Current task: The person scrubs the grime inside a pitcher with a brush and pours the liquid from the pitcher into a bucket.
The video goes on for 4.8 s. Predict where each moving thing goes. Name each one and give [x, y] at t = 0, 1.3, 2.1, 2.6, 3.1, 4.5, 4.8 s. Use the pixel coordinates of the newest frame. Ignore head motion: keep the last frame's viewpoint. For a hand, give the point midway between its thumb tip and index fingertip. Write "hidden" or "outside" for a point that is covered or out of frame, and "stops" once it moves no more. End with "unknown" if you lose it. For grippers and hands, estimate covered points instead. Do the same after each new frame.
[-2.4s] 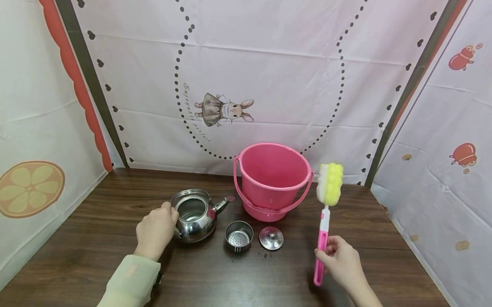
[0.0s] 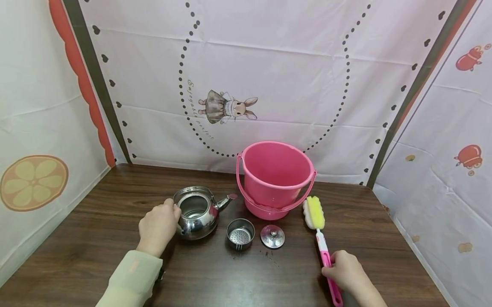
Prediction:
right hand: [316, 269] [308, 254] [291, 244] [285, 243] [280, 243] [272, 243] [270, 241]

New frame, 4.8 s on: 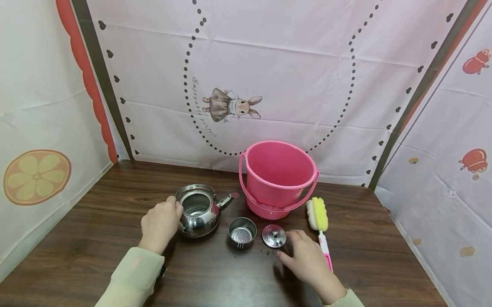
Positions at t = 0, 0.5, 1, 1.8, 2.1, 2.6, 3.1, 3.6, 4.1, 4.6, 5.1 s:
right hand: [271, 241] [266, 240] [261, 239] [252, 237] [248, 236] [242, 234] [236, 231] [230, 226] [226, 222] [222, 219] [215, 213]

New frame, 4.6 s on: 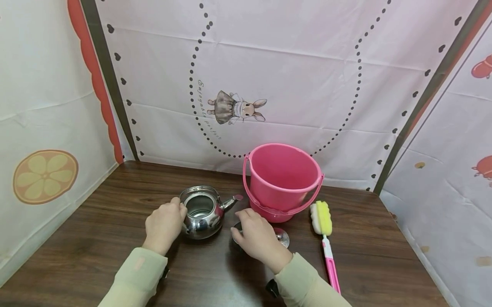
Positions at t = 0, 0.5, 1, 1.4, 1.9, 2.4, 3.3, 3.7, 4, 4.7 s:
right hand: [225, 221] [218, 215] [212, 207] [208, 201] stops

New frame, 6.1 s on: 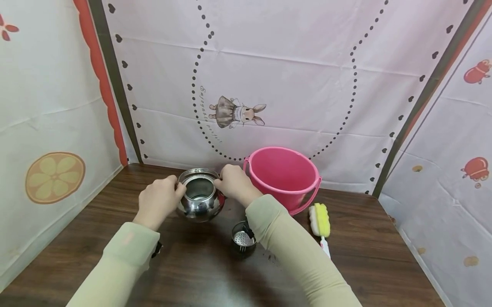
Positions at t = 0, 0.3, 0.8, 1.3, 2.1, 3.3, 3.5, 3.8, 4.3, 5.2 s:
stainless steel pitcher: [200, 195] [201, 187] [205, 178] [213, 165] [247, 148] [280, 149] [279, 149] [279, 148] [280, 146] [281, 141]
left hand: [168, 188] [168, 181] [172, 169] [179, 155] [218, 135] [253, 139] [253, 140] [252, 142] [252, 143] [254, 149]
right hand: [213, 184] [214, 178] [219, 169] [227, 158] [259, 141] [288, 146] [288, 146] [288, 147] [288, 149] [291, 152]

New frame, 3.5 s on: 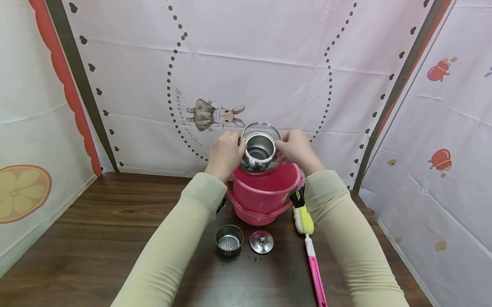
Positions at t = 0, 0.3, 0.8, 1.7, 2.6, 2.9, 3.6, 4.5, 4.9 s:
left hand: [232, 142] [232, 144] [231, 146] [234, 151] [235, 156] stops
right hand: [268, 147] [268, 148] [268, 150] [271, 152] [270, 162] [269, 163] [268, 163] [270, 161] [271, 160]

